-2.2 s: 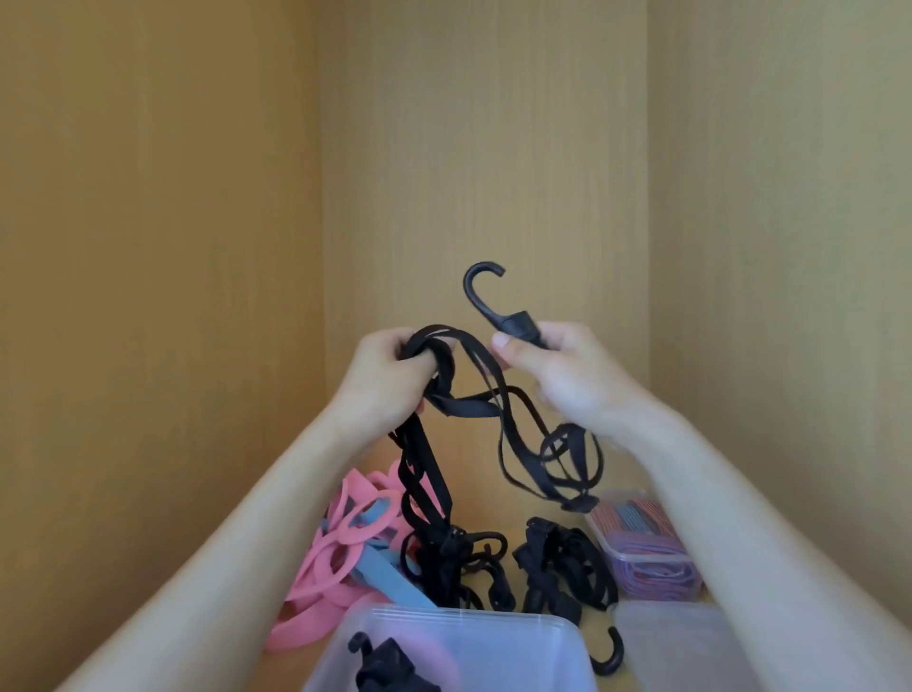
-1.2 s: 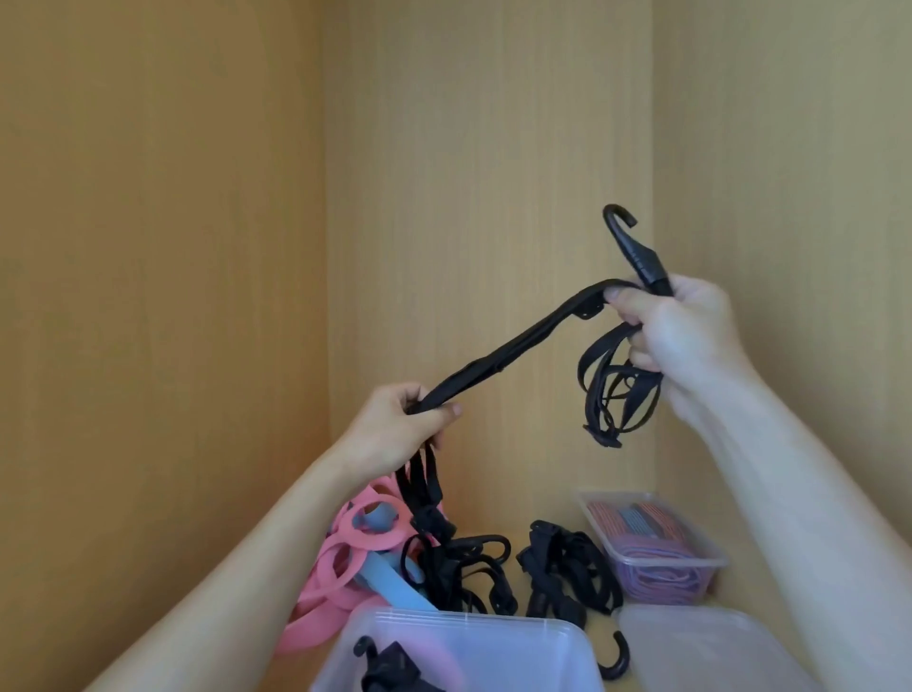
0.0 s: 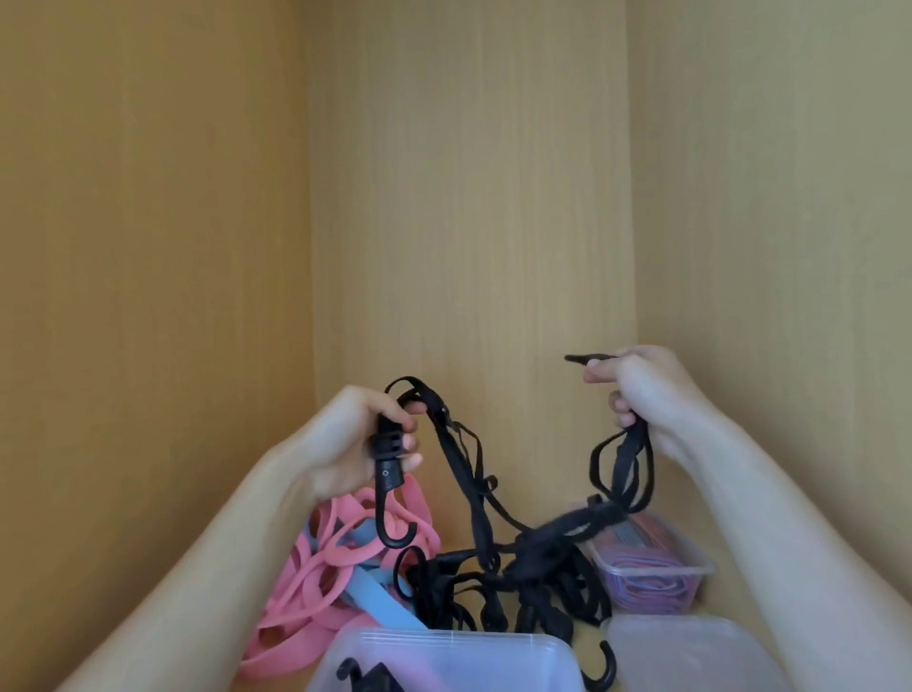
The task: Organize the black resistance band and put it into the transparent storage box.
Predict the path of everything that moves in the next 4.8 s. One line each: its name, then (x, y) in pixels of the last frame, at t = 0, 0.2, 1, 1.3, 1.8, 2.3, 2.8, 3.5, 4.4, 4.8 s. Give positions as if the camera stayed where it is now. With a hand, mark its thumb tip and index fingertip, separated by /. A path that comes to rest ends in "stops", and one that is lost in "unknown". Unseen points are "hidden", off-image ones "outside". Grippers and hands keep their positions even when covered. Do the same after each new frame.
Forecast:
black resistance band with hooks: (534, 539) (546, 538) (549, 504) (554, 511) (570, 512) (582, 503) (586, 512) (546, 542) (490, 560) (590, 483)
left hand: (413, 426)/(431, 414) (436, 429)/(457, 409) (456, 443)/(475, 452) (459, 439)/(469, 455) (460, 423)/(469, 469) (449, 460)/(462, 481) (428, 434)/(432, 447) (439, 413)/(456, 428) (420, 401)/(450, 415) (424, 426)/(436, 422)
right hand: (591, 370)/(589, 368) (570, 376)/(570, 366) (480, 385)/(487, 414) (468, 421)/(494, 430) (500, 445)/(520, 430) (513, 446)/(537, 427) (544, 411)/(574, 394) (516, 400)/(509, 433) (410, 504)/(423, 508) (536, 413)/(542, 407)

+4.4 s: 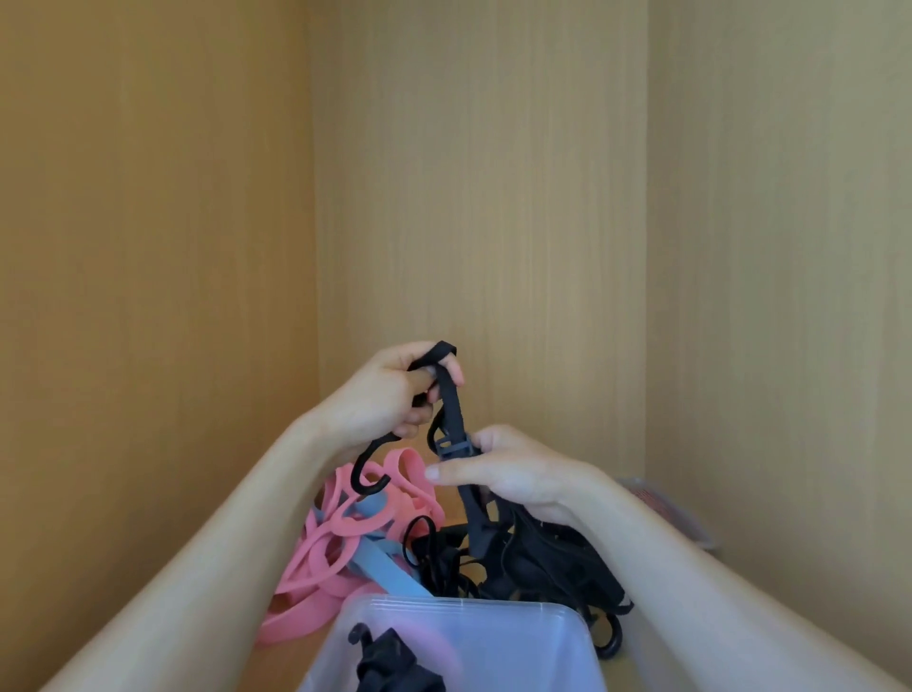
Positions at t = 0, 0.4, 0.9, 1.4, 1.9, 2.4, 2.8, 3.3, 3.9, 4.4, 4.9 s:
black resistance band with hooks: (499, 531) (598, 457) (600, 472) (600, 461) (595, 453) (592, 445) (598, 469) (555, 486) (561, 459) (489, 487) (438, 390)
left hand: (429, 374)/(460, 388) (432, 398)/(444, 394) (400, 382)/(414, 385) (407, 395)/(397, 397) (408, 430)/(415, 423) (382, 413)/(385, 412) (377, 363)/(385, 360) (403, 352)/(416, 332) (455, 428)/(469, 432) (412, 370)/(411, 362) (418, 340)/(430, 330)
right hand: (418, 474)/(431, 479) (545, 388)/(551, 382) (515, 391)/(531, 406) (534, 359)/(566, 394) (548, 359)/(569, 380) (524, 349)/(557, 370) (507, 395)/(529, 413) (491, 451)/(519, 470) (517, 390)/(542, 394) (437, 394)/(456, 413) (422, 412)/(441, 439)

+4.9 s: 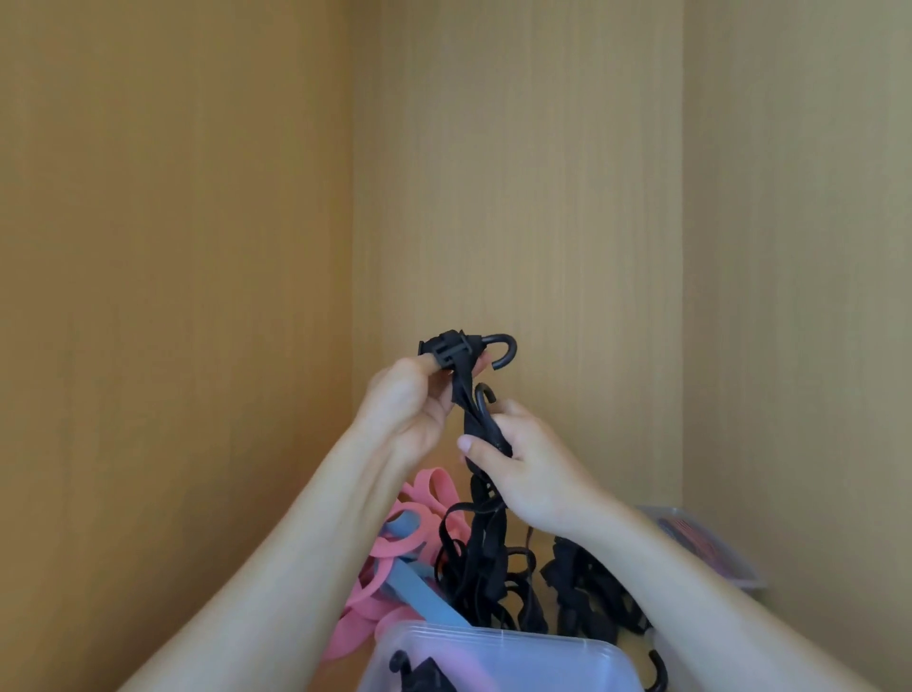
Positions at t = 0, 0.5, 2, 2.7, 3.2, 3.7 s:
black resistance band with hooks: (475, 414) (520, 438) (474, 392) (462, 349) (489, 447) (487, 435)
left hand: (455, 363)/(466, 353) (489, 416)/(506, 412) (443, 373)/(431, 374) (446, 341)/(467, 329) (476, 440)/(478, 436) (450, 421)/(456, 413)
right hand: (459, 436)/(477, 463) (525, 446)/(524, 445) (474, 405)/(474, 396) (469, 432)/(472, 463) (510, 443)/(536, 473) (530, 409)/(522, 415)

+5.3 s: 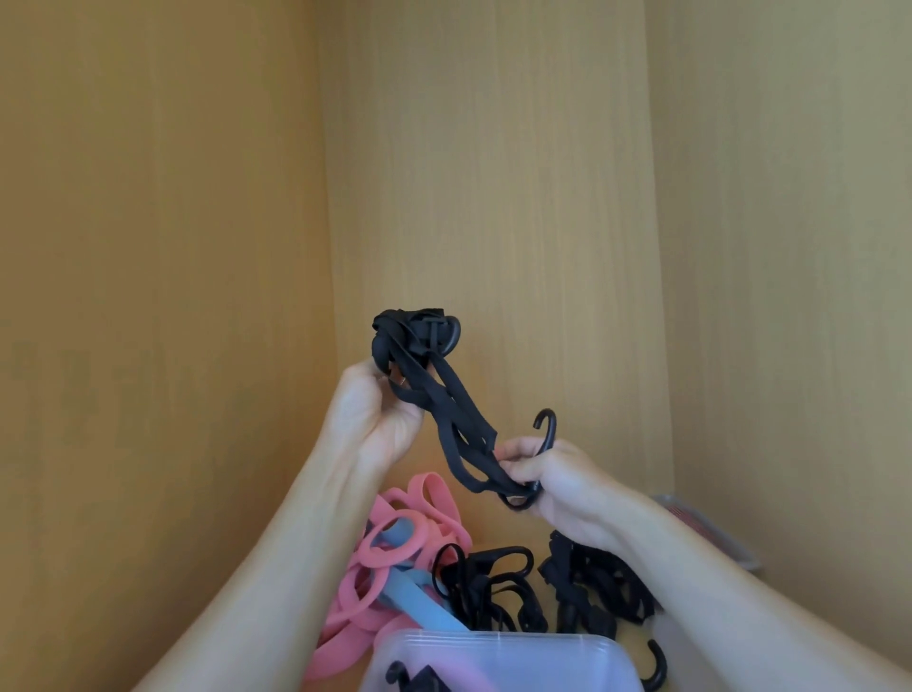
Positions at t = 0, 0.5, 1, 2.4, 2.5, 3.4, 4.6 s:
black resistance band with hooks: (420, 354) (441, 337) (462, 441) (399, 356) (401, 356) (500, 379) (492, 424)
right hand: (502, 473)/(484, 466) (553, 441)/(553, 458) (587, 384)/(588, 394) (472, 469)/(419, 422) (483, 452)/(421, 425) (522, 458)/(518, 455) (495, 415)/(489, 359)

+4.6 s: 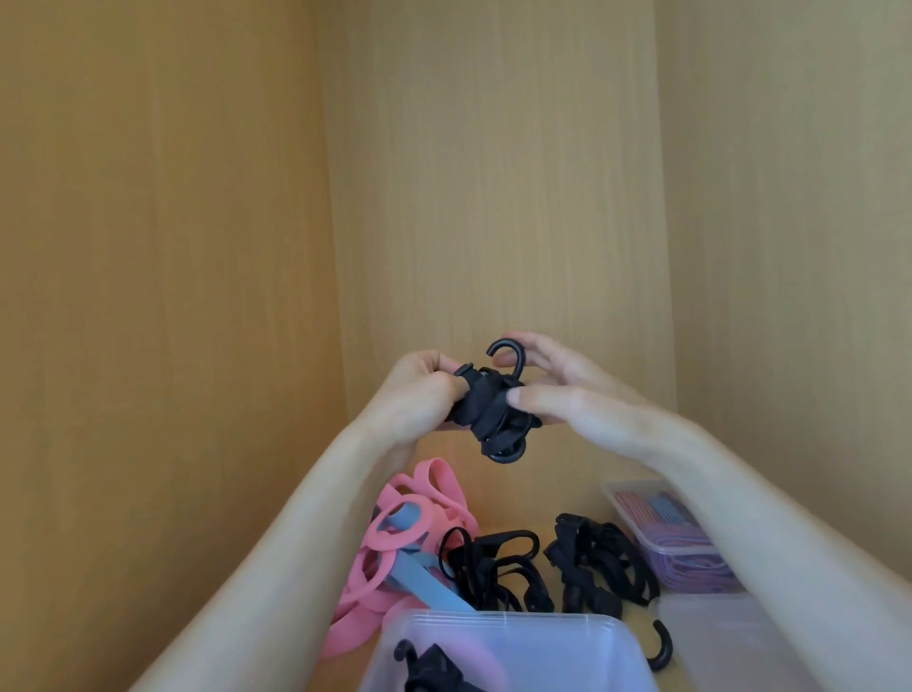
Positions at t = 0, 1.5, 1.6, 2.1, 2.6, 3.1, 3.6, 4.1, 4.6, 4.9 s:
black resistance band with hooks: (497, 408) (561, 483) (555, 516) (549, 658) (536, 673) outside outside (562, 691) outside (571, 691)
left hand: (452, 396)/(470, 387) (489, 465)/(527, 437) (453, 502)/(501, 467) (452, 579)/(497, 550) (457, 631)/(518, 557) (518, 654)/(520, 626) (500, 659)/(505, 657) outside/(510, 662) outside/(511, 658) (551, 682)/(505, 642)
right hand: (500, 399)/(493, 343) (530, 491)/(521, 462) (525, 523)/(512, 494) (513, 640)/(524, 635) outside/(505, 673) outside/(543, 672) outside/(546, 668) outside/(539, 653) outside/(569, 653) (599, 637)/(582, 613)

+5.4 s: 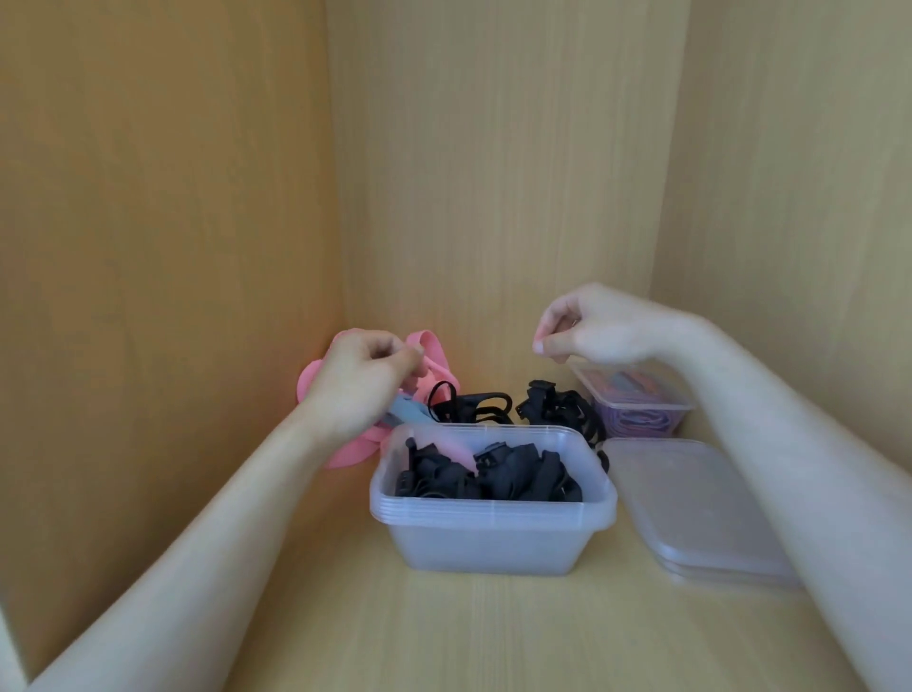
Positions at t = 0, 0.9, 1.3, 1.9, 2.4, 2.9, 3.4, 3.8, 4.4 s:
transparent plastic lid: (694, 499) (694, 499) (694, 499) (694, 499) (671, 486) (644, 434) (543, 383) (489, 346) (513, 427)
pink resistance band: (409, 375) (409, 375) (409, 375) (409, 375) (409, 375) (358, 374) (380, 386) (374, 425) (374, 425)
left hand: (416, 349)/(417, 382) (434, 436)/(461, 440) (433, 437)/(462, 441) (432, 431)/(470, 444) (424, 417)/(446, 432) (429, 415)/(447, 421) (364, 401)/(371, 380) (392, 310)/(407, 324) (436, 389)/(444, 359)
right hand: (533, 347)/(538, 352) (504, 390)/(496, 396) (528, 363)/(531, 370) (616, 492)/(640, 483) (670, 522)/(684, 532) (669, 437)/(686, 462) (618, 363)/(628, 394) (601, 319)/(584, 328) (561, 377)/(556, 382)

